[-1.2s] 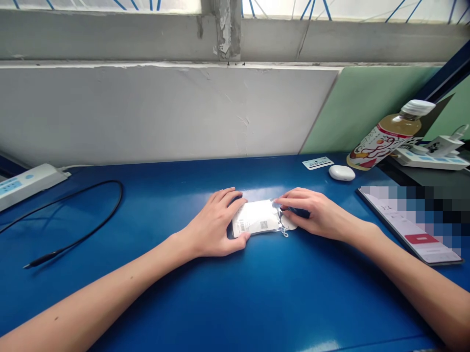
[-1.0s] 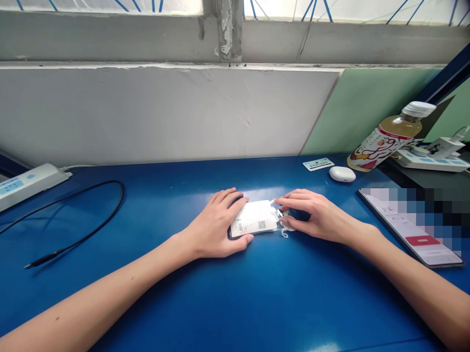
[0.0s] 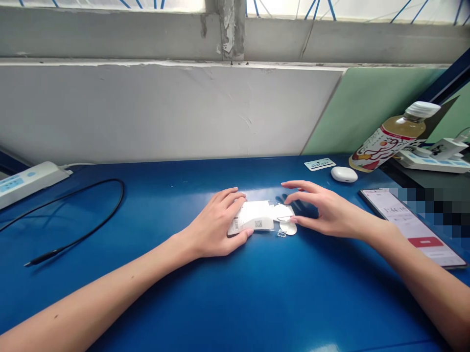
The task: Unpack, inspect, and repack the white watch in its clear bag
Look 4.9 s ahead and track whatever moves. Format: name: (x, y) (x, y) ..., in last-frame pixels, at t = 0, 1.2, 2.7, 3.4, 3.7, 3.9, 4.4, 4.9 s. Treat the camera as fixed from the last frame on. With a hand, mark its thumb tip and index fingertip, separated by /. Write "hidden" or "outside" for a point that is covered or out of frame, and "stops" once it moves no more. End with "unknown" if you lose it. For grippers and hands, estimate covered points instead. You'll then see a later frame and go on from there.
white wristwatch: (279, 211) (282, 212) (297, 199) (304, 205) (295, 167) (271, 166) (258, 185) (256, 188)
left hand: (250, 232)/(251, 205) (254, 234)/(250, 206) (251, 221)/(242, 188) (263, 225)/(267, 202) (273, 211)/(283, 233) (265, 198)/(284, 238) (270, 212)/(286, 228) (265, 205)/(280, 224)
right hand: (292, 220)/(286, 208) (283, 221)/(273, 213) (294, 204)/(285, 191) (288, 211)/(290, 205) (268, 175)/(278, 184) (257, 144)/(241, 163) (260, 150)/(231, 162) (259, 162)/(228, 168)

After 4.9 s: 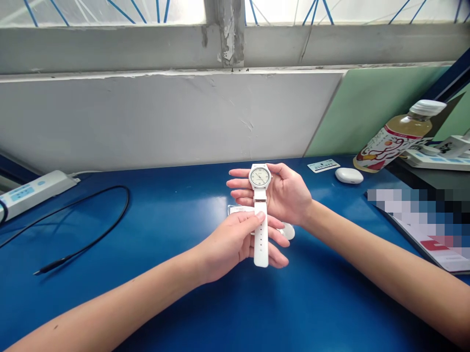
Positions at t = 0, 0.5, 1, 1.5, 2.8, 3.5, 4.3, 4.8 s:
white wristwatch: (260, 193) (260, 188) (260, 191) (260, 193) (257, 201) (259, 197) (260, 186) (283, 217)
left hand: (270, 209)/(285, 228) (267, 203)/(280, 213) (274, 215)/(286, 229) (272, 221)/(290, 231) (278, 220)/(286, 213) (274, 215)/(287, 221) (261, 200)/(272, 212) (271, 228)/(275, 222)
right hand: (262, 166)/(232, 173) (263, 153)/(253, 163) (248, 178)/(231, 175) (253, 168)/(230, 181) (245, 178)/(240, 190) (246, 172)/(240, 184) (260, 156)/(243, 164) (303, 225)/(284, 213)

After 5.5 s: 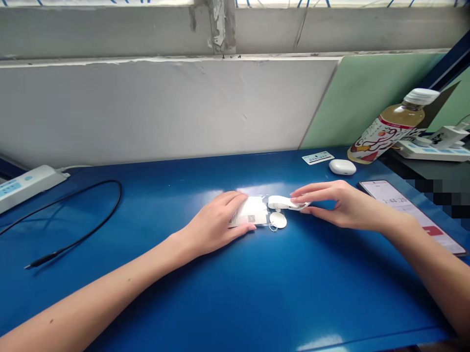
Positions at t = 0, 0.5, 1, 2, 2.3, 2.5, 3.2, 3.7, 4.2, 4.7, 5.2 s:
white wristwatch: (286, 203) (278, 204) (274, 206) (272, 205) hidden hidden hidden hidden hidden hidden hidden
clear plastic bag with white card and round tag: (252, 212) (252, 210) (252, 211) (253, 210) (253, 209) (250, 213) (253, 212) (253, 210) (252, 211) (250, 212) (263, 220)
left hand: (254, 227)/(251, 200) (253, 225)/(250, 200) (253, 225)/(250, 200) (253, 226)/(250, 202) (254, 227)/(251, 204) (255, 227)/(253, 203) (255, 231)/(253, 198) (252, 227)/(253, 199) (251, 227)/(253, 200) (251, 226)/(253, 201) (253, 233)/(263, 208)
right hand: (304, 209)/(292, 207) (294, 210)/(278, 202) (289, 213)/(276, 203) (298, 208)/(281, 203) (290, 224)/(266, 201) (287, 233)/(264, 199) (309, 194)/(319, 149) (285, 216)/(271, 192) (273, 230)/(259, 205) (262, 236)/(254, 209) (281, 211)/(266, 207)

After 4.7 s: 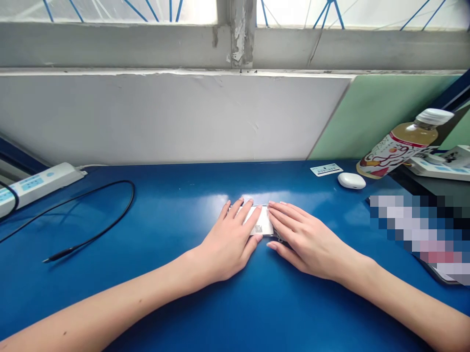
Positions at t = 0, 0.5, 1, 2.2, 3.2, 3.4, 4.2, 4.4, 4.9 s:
white wristwatch: hidden hidden (299, 218) (289, 226) (284, 230) (284, 230) (284, 230) (284, 230) (276, 226)
clear plastic bag with white card and round tag: (261, 221) (275, 231) (296, 221) (292, 235) (285, 240) (285, 240) (285, 240) (285, 240) (278, 234)
left hand: (260, 235)/(262, 209) (263, 243)/(273, 218) (264, 242)/(272, 214) (247, 214)/(254, 217) (255, 228)/(262, 228) (253, 226)/(259, 227) (254, 222)/(256, 224) (255, 223)/(257, 215) (268, 261)/(263, 202)
right hand: (272, 246)/(264, 218) (291, 222)/(276, 217) (312, 202)/(305, 204) (294, 206)/(289, 209) (281, 245)/(270, 213) (282, 245)/(266, 217) (278, 242)/(272, 208) (287, 256)/(279, 202) (287, 249)/(279, 198)

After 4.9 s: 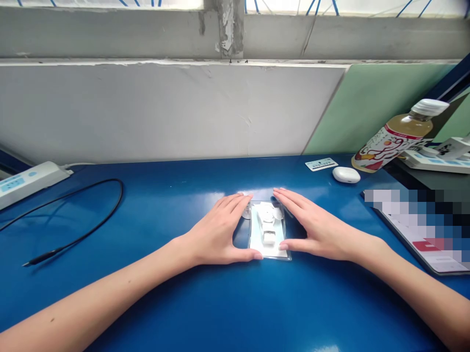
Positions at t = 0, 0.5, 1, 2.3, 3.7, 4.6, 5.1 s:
clear plastic bag with white card and round tag: (269, 231) (269, 228) (268, 229) (262, 218) (263, 222) stops
left hand: (260, 259)/(255, 199) (261, 258)/(254, 206) (260, 256)/(254, 204) (258, 243)/(250, 200) (254, 240)/(254, 211) stops
right hand: (279, 245)/(272, 195) (285, 234)/(272, 197) (283, 232)/(270, 199) (287, 232)/(278, 204) (282, 241)/(272, 202) (271, 231)/(265, 203) (288, 222)/(265, 211)

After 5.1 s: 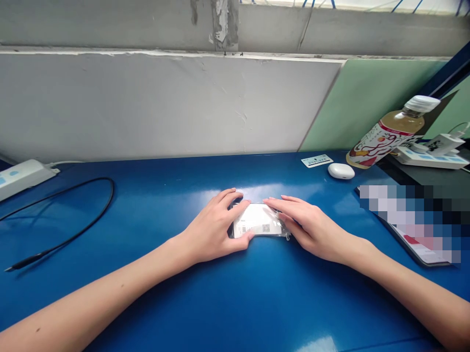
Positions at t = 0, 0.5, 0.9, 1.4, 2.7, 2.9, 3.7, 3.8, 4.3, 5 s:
white wristwatch: hidden hidden hidden hidden (302, 183) (316, 169) (306, 200) (298, 185) (250, 181) (251, 183)
left hand: (250, 236)/(252, 205) (249, 235)/(250, 207) (248, 231)/(247, 204) (253, 230)/(250, 206) (250, 234)/(247, 207) (250, 234)/(246, 203) (268, 243)/(276, 217) (272, 238)/(283, 233) (269, 207)/(288, 231) (264, 206)/(268, 211)
right hand: (285, 219)/(262, 208) (285, 212)/(267, 207) (284, 216)/(273, 217) (276, 220)/(268, 209) (310, 183)/(303, 178) (325, 169)/(319, 165) (290, 204)/(302, 203) (271, 191)/(290, 192) (261, 136)/(224, 168) (251, 146)/(244, 159)

